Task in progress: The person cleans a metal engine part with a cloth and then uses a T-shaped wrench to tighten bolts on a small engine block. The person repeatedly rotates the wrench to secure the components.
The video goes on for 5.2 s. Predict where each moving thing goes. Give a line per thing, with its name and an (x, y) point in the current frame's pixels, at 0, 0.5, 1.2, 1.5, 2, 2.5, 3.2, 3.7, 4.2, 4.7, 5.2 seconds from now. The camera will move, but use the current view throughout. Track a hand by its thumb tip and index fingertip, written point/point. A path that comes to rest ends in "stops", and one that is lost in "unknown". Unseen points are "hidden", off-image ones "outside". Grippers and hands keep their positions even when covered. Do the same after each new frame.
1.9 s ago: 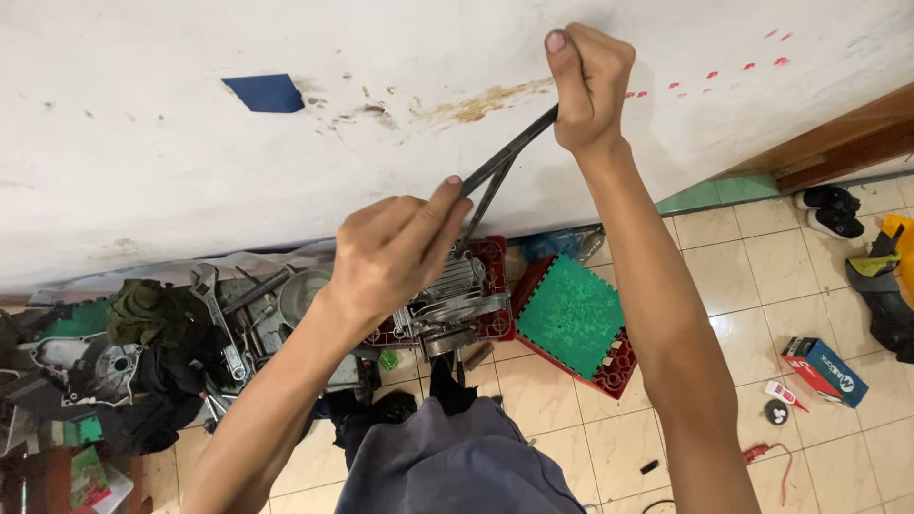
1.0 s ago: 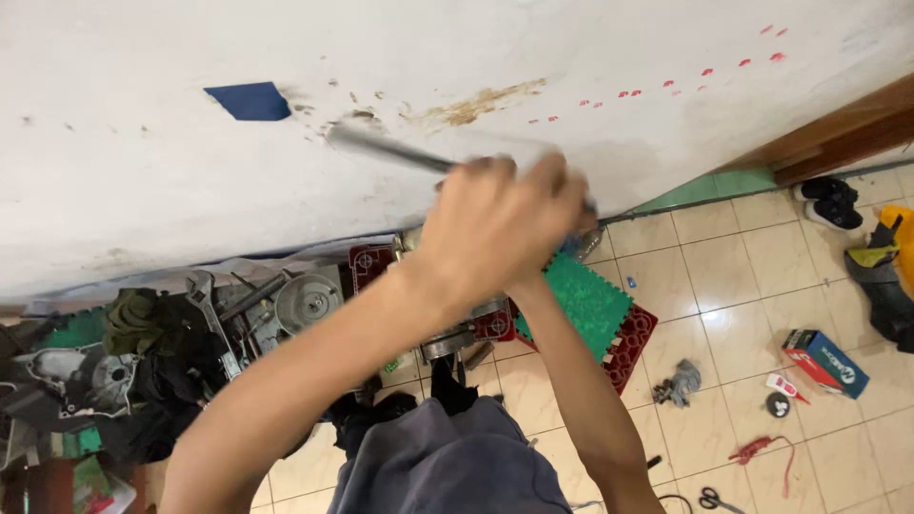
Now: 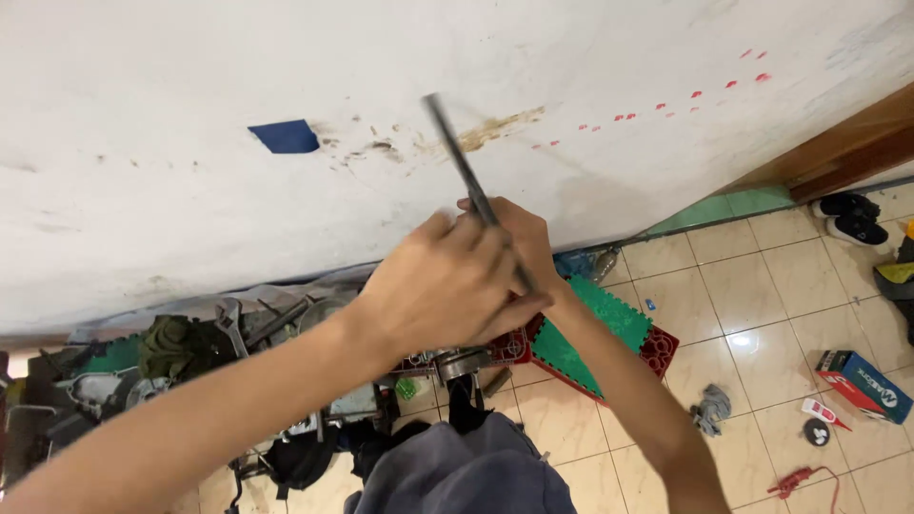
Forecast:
black T-shaped wrench: (480, 204) (494, 179) (498, 177) (463, 179) (466, 195) (478, 236) (468, 211) (459, 211) (475, 199) (489, 188) (482, 189)
left hand: (536, 306)/(479, 270) (432, 189)/(430, 170) (499, 211)/(494, 192) (453, 208)/(459, 189) (446, 217)/(446, 182) (470, 251)/(482, 218) (462, 265)/(489, 213) (429, 268)/(432, 252) (484, 220)/(491, 204) (505, 217)/(510, 193) (506, 217)/(492, 199)
right hand: (469, 229)/(459, 211) (479, 220)/(476, 201) (482, 226)/(476, 203) (449, 234)/(453, 213) (471, 235)/(454, 220) (460, 246)/(469, 230) (460, 249)/(459, 218) (464, 243)/(467, 223) (480, 233)/(479, 210) (485, 238)/(484, 216) (472, 253)/(474, 229)

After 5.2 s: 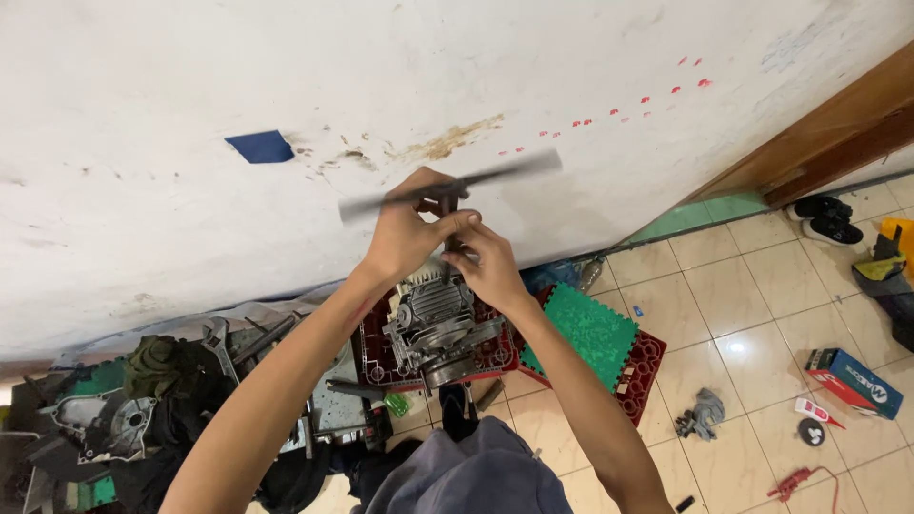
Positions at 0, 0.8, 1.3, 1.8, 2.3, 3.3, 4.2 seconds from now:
black T-shaped wrench: (450, 193) (456, 194) (442, 188) (457, 197) (458, 193) (254, 310) (231, 472)
left hand: (471, 216)/(458, 201) (457, 219)/(473, 189) (456, 215)/(461, 198) (458, 221)/(456, 197) (460, 219)/(456, 195) (260, 310)/(252, 289) (186, 479)/(205, 481)
right hand: (446, 255)/(447, 232) (453, 257)/(449, 246) (450, 261)/(444, 252) (465, 288)/(450, 273) (449, 288)/(449, 280) (459, 269)/(451, 270) (438, 284)/(448, 277)

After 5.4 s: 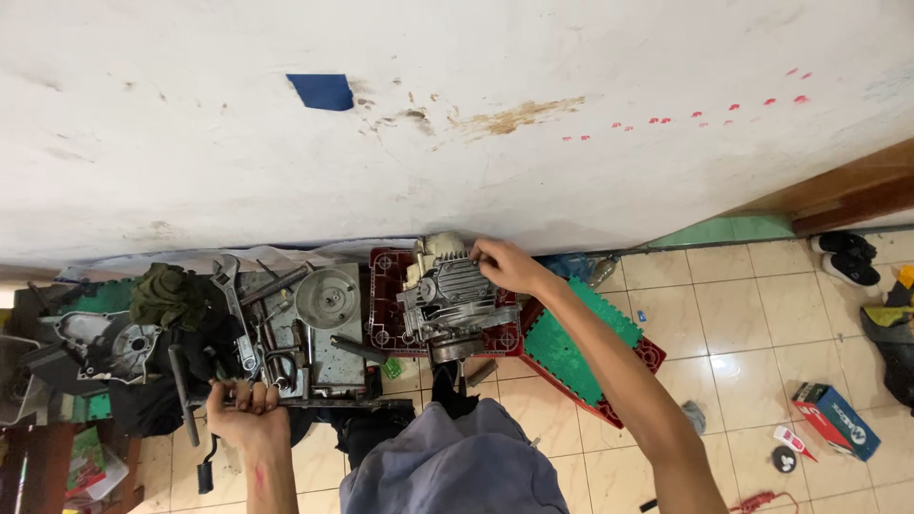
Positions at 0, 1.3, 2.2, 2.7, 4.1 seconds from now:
black T-shaped wrench: (236, 401) (237, 402) (274, 354) (260, 370) (171, 461)
left hand: (214, 384)/(227, 393) (210, 380)/(226, 394) (270, 330)/(277, 361) (255, 343)/(263, 374) (192, 441)/(199, 458)
right hand: (480, 263)/(475, 260) (535, 223)/(532, 227) (554, 318)/(545, 320) (509, 294)/(501, 292) (372, 368)/(376, 377)

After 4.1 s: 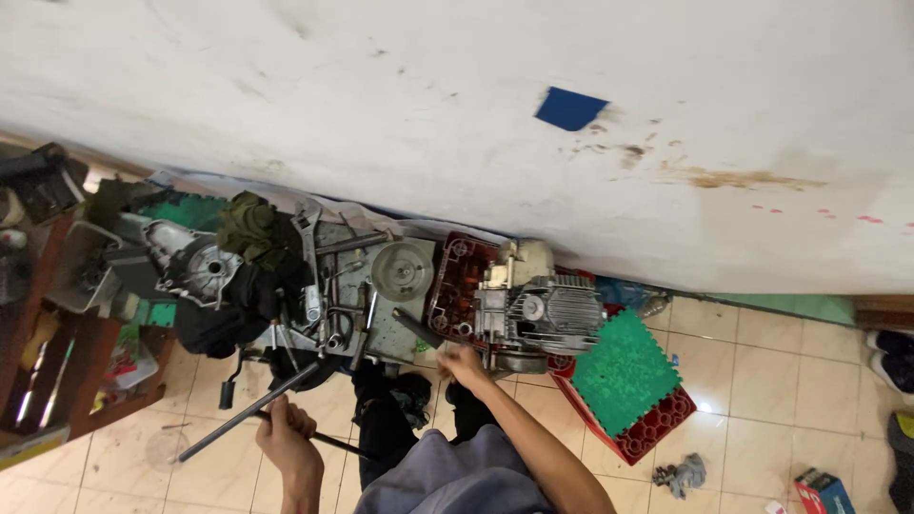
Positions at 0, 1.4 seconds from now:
black T-shaped wrench: (260, 411) (358, 362)
left hand: (280, 395)/(286, 415) (374, 350)/(376, 376)
right hand: (437, 355)/(437, 364) (557, 314)/(605, 282)

